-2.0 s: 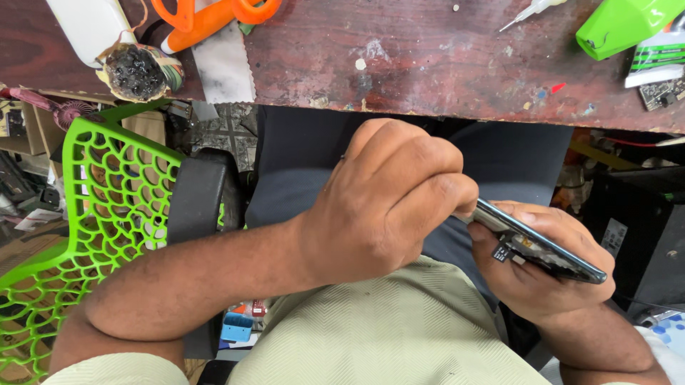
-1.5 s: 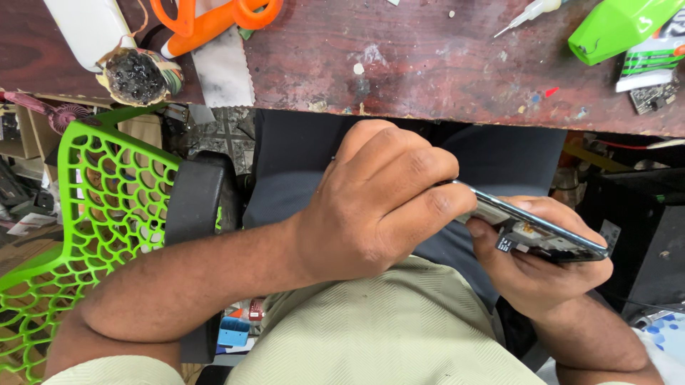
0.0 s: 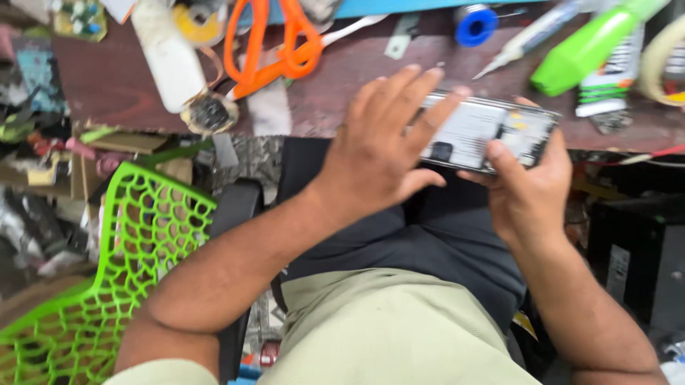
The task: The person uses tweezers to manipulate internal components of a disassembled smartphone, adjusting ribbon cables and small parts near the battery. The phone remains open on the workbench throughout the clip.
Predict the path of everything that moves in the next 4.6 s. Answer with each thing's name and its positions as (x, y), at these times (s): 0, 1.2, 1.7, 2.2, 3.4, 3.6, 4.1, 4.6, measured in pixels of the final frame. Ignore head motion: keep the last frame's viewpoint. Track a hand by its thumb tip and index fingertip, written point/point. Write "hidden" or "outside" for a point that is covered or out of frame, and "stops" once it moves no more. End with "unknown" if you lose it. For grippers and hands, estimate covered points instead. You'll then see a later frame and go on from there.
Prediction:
opened smartphone: (471, 133) (453, 109) (455, 113) (457, 118) (458, 124) (459, 124) (463, 124) (465, 123)
metal tweezers: hidden outside hidden hidden (454, 202) (457, 202) (461, 206) (454, 201)
left hand: (433, 187)/(454, 102) (431, 118)/(431, 77) (424, 149)/(430, 104) (429, 154)/(432, 112) (410, 139)/(413, 143) (406, 139)/(411, 147) (416, 140)/(414, 150) (421, 139)/(417, 150)
right hand: (491, 149)/(516, 112) (333, 53)/(347, 40) unknown

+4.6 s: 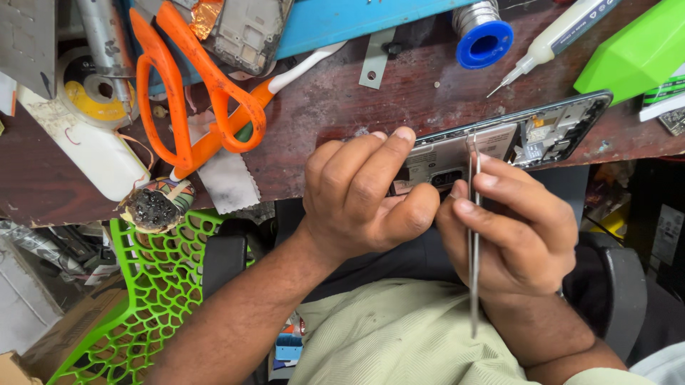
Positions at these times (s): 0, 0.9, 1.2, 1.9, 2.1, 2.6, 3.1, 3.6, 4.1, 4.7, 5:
opened smartphone: (479, 148) (485, 148) (491, 152) (496, 153) (496, 153) (500, 155) stops
metal tweezers: (473, 235) (497, 252) (551, 254) (616, 210) (618, 207) (634, 224) (620, 229) (610, 219) (598, 212) (607, 206) hidden
left hand: (424, 170)/(421, 188) (427, 164)/(460, 144) (440, 154)/(479, 145) (435, 160)/(483, 143) (433, 164)/(481, 145) (432, 166)/(485, 153) (434, 167)/(489, 166) (433, 164)/(493, 162) (430, 164)/(489, 160) (435, 161)/(488, 154) (421, 155)/(489, 149)
right hand: (445, 187)/(461, 203) (471, 199)/(494, 220) (533, 209)/(566, 228) (586, 178)/(628, 170) (585, 177)/(630, 170) (604, 215)/(638, 180) (592, 225)/(582, 177) (582, 200)/(567, 173) (572, 191)/(567, 163) (577, 187)/(582, 173) (664, 177)/(656, 162)

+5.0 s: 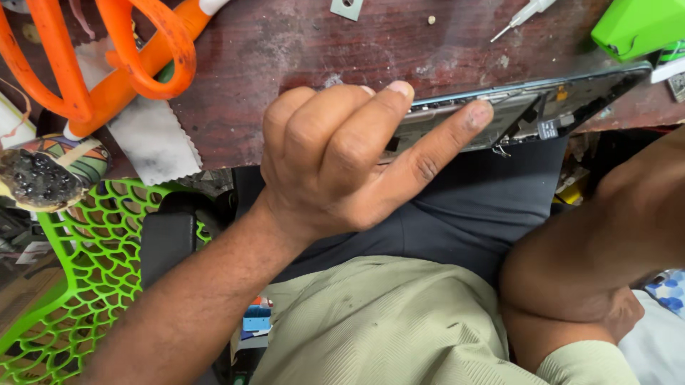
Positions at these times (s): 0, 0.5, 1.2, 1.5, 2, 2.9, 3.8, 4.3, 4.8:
opened smartphone: (501, 115) (498, 114) (497, 114) (497, 113) (496, 112) (497, 113) (499, 114) (482, 125) (483, 127)
metal tweezers: hidden hidden hidden hidden hidden (665, 145) (639, 147) (655, 157) (658, 137)
left hand: (403, 114)/(485, 107) (400, 113)/(480, 101) (402, 110)/(484, 95) (397, 108)/(483, 95) (394, 111)/(480, 96) (393, 109)/(471, 94) (404, 122)/(478, 118) (397, 133)/(444, 140) (401, 143)/(441, 145)
right hand: (667, 146)/(655, 130) (540, 86)/(544, 79) (532, 85)/(545, 74) (531, 86)/(544, 72) (528, 85)/(546, 69) (540, 90)/(571, 71) (543, 129)/(589, 108) (534, 115)/(584, 87) (535, 132)/(590, 105)

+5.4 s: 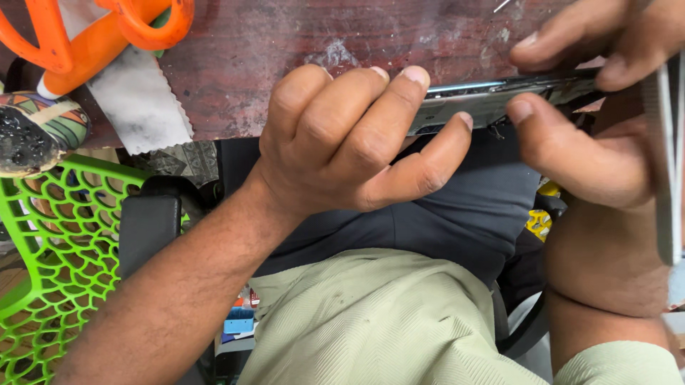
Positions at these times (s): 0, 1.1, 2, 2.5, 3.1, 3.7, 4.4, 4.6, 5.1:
opened smartphone: (487, 102) (483, 104) (483, 102) (504, 108) (514, 169) (505, 173) (502, 157) (499, 172) (490, 176)
metal tweezers: (664, 128) (631, 84) (641, 72) outside (673, 164) (679, 161) (677, 162) (661, 175) (638, 191)
left hand: (397, 118)/(448, 118) (396, 115)/(449, 115) (404, 109)/(450, 115) (422, 110)/(461, 121) (447, 197)/(516, 167) (435, 193)/(517, 166) (475, 235)/(494, 148) (472, 211)/(469, 161) (454, 194)/(446, 175)
right hand: (519, 99)/(599, 67) (498, 98)/(571, 116) (504, 103)/(587, 100) outside (514, 158)/(654, 166) (512, 169)/(654, 170) (515, 163)/(656, 155) (508, 161)/(587, 127) (503, 166)/(560, 134)

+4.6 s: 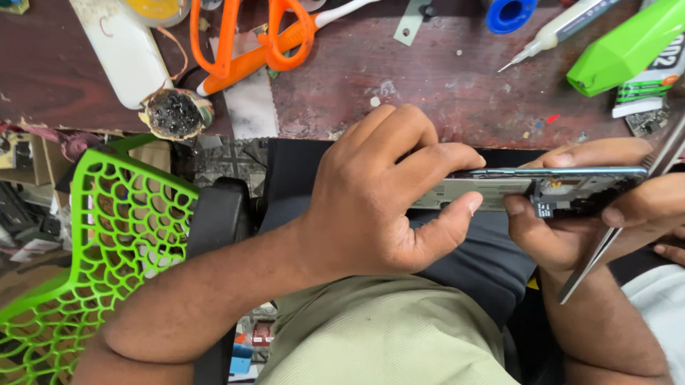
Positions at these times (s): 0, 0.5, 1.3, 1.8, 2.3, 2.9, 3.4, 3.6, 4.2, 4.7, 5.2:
opened smartphone: (498, 187) (492, 191) (491, 192) (486, 197) (504, 189) (509, 192) (502, 189) (494, 186) (472, 172) (449, 129) (432, 140)
metal tweezers: (632, 203) (617, 220) (614, 219) (604, 228) (619, 228) (624, 233) (623, 223) (623, 211) (602, 160) outside (596, 151)
left hand: (473, 201)/(471, 160) (460, 187)/(454, 170) (455, 188)/(443, 178) (448, 194)/(431, 186) (459, 191)/(475, 163) (457, 193)/(479, 172) (460, 192)/(478, 171) (460, 188)/(475, 152) (451, 186)/(439, 159) (439, 150)/(433, 129) (424, 200)/(417, 79)
right hand: (509, 191)/(570, 164) (507, 197)/(550, 170) (502, 200)/(543, 170) (495, 202)/(546, 179) (506, 201)/(557, 163) (508, 189)/(532, 182) (507, 191)/(605, 175) (503, 189)/(611, 175) (520, 178)/(599, 159) outside (565, 119)/(580, 84)

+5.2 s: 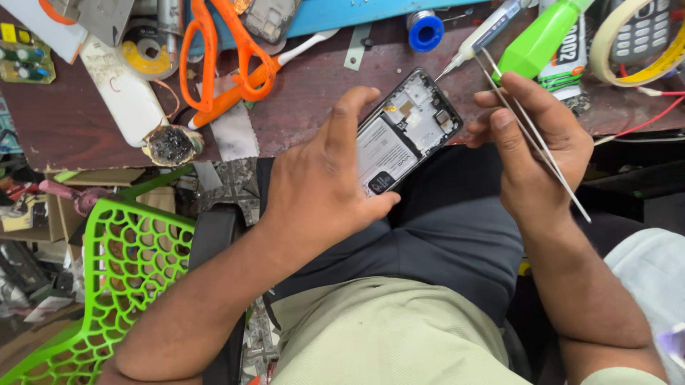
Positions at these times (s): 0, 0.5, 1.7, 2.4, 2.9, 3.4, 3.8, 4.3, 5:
opened smartphone: (391, 144) (388, 142) (381, 134) (380, 130) (376, 127) (376, 131) (371, 129) (368, 127) (378, 127)
metal tweezers: (535, 137) (499, 162) (489, 167) (484, 171) (487, 161) (479, 156) (474, 158) (494, 200) (576, 273)
purple folded banknote: hidden hidden hidden hidden hidden hidden outside outside (646, 264)
left hand: (395, 198)/(367, 95) (379, 187)/(396, 105) (364, 163)/(391, 114) (374, 137)/(390, 101) (376, 134)/(390, 98) (370, 134)/(387, 101) (359, 157)/(390, 104) (363, 169)/(382, 98) (371, 163)/(390, 98)
right hand: (503, 114)/(511, 84) (464, 138)/(473, 115) (442, 154)/(443, 137) (439, 151)/(439, 135) (436, 138)/(437, 123) (430, 131)/(431, 116) (426, 131)/(426, 115) (465, 194)/(447, 159) (637, 285)/(626, 255)

